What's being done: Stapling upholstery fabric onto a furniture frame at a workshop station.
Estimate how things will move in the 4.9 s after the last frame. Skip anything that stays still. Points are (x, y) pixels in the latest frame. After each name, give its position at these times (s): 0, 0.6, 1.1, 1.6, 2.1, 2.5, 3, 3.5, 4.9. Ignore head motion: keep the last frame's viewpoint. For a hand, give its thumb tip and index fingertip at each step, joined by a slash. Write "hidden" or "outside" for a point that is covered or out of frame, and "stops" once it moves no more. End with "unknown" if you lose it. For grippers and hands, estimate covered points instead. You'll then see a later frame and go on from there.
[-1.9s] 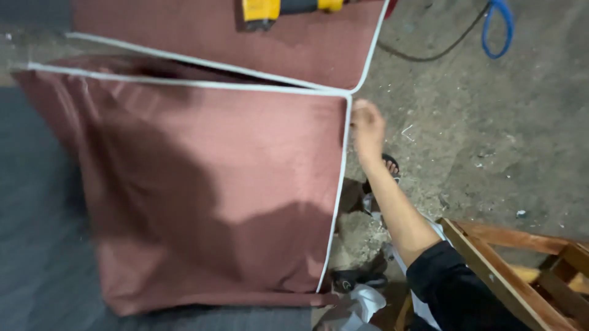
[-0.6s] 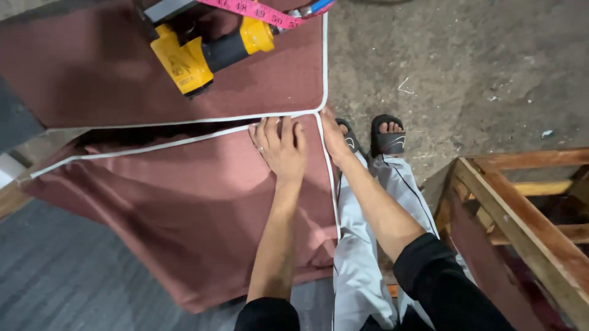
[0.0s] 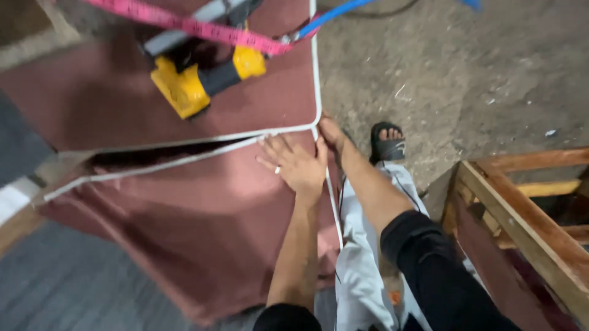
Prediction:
dusty-pink upholstery fabric with white piping: (221, 221) (226, 222) (224, 215) (224, 218) (224, 216) (219, 230) (219, 230) (236, 222) (248, 221)
left hand: (322, 139)/(281, 131) (321, 140)/(278, 131) (318, 131)/(277, 127) (320, 134)/(279, 129) (323, 136)/(279, 129) (320, 162)/(280, 155) (325, 178)/(295, 170) (325, 180)/(295, 171) (324, 184)/(293, 177)
right hand: (313, 114)/(304, 108) (316, 106)/(316, 108) (306, 101)/(308, 101) (315, 91)/(309, 87) (329, 105)/(330, 105) (351, 145)/(354, 142) (324, 138)/(327, 135) (316, 125)/(323, 122) (345, 281)/(336, 269)

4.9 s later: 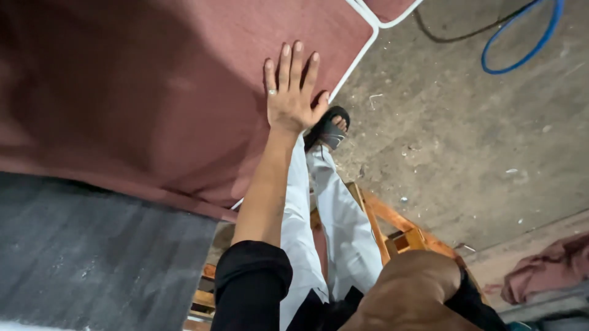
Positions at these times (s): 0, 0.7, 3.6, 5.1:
right hand: (334, 178)/(314, 167) (372, 130)/(350, 98) outside (332, 158)/(335, 180)

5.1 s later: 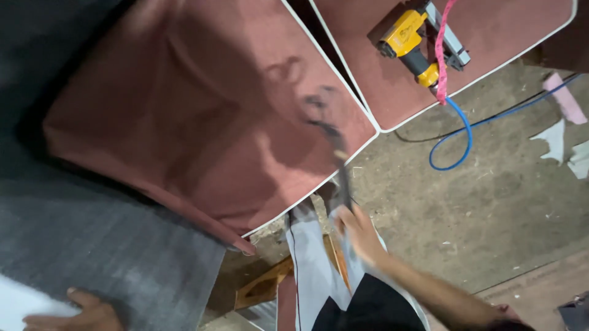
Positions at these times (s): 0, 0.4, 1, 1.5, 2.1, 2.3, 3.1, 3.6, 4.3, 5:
dusty-pink upholstery fabric with white piping: (212, 115) (212, 115) (212, 115) (212, 115) (212, 115) (212, 115) (186, 144) (193, 148) (192, 131) (207, 104)
black-handled scissors: (337, 150) (249, 138) (249, 138) (249, 138) (249, 138) (249, 138) (258, 174) (253, 144) stops
yellow and black pneumatic staple gun: (419, 46) (419, 46) (313, 95) (236, 131) hidden hidden hidden hidden (236, 108) (236, 108)
right hand: (344, 209)/(342, 223) (326, 112)/(326, 99) unknown

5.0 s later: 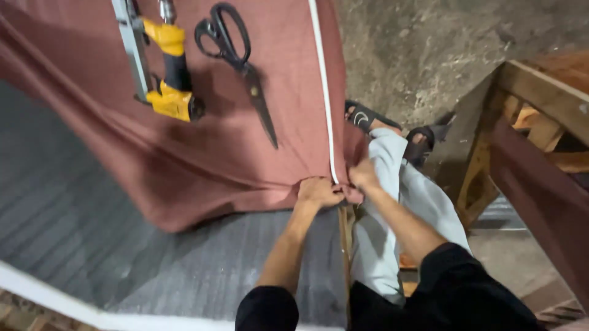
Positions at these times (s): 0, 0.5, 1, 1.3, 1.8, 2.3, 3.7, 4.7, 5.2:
dusty-pink upholstery fabric with white piping: (198, 106) (203, 109) (202, 118) (216, 141) (220, 138) (221, 142) (225, 122) (226, 125) (227, 143)
left hand: (345, 197)/(331, 195) (354, 196)/(338, 184) (345, 196)/(337, 178) (348, 185)/(338, 169) (347, 185)/(332, 179) (343, 189)/(329, 182) (290, 200)/(283, 193) (350, 181)/(338, 151) (335, 214)/(338, 198)
right hand: (350, 156)/(364, 145) (265, 97)/(268, 59) (287, 129)/(295, 90) (306, 175)/(299, 149) unknown

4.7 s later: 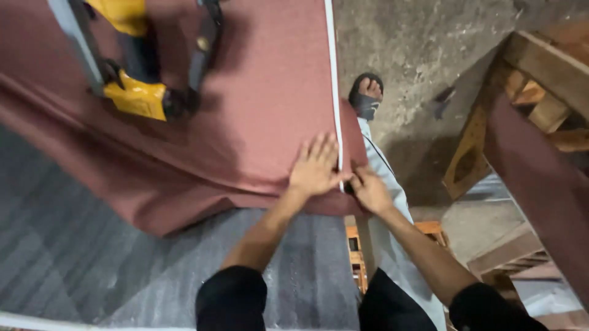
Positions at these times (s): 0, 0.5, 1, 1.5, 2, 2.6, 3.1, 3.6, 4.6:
dusty-pink upholstery fabric with white piping: (202, 110) (202, 134) (206, 138) (215, 132) (218, 130) (208, 131) (219, 162) (224, 161) (237, 170)
left hand: (348, 175)/(335, 141) (332, 210)/(335, 193) (344, 160)/(334, 139) (338, 127)/(326, 113) (342, 118)/(332, 118) (347, 163)/(331, 154) (339, 216)/(343, 203) (329, 209)/(327, 200) (357, 238)/(360, 229)

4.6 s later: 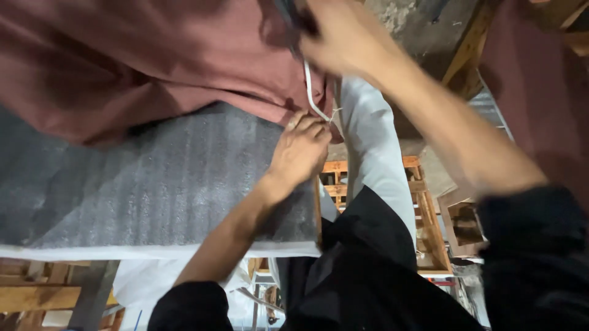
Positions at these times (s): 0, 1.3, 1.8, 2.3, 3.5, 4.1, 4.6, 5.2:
dusty-pink upholstery fabric with white piping: (166, 51) (181, 50) (181, 41) (181, 41) (188, 54) (174, 53) (173, 51) (179, 48)
black-handled scissors: hidden (371, 166) (359, 163) (354, 169) (346, 156) (341, 147) (338, 147) (326, 140)
left hand: (322, 146)/(326, 134) (323, 156)/(334, 138) (309, 310)/(312, 206) unknown

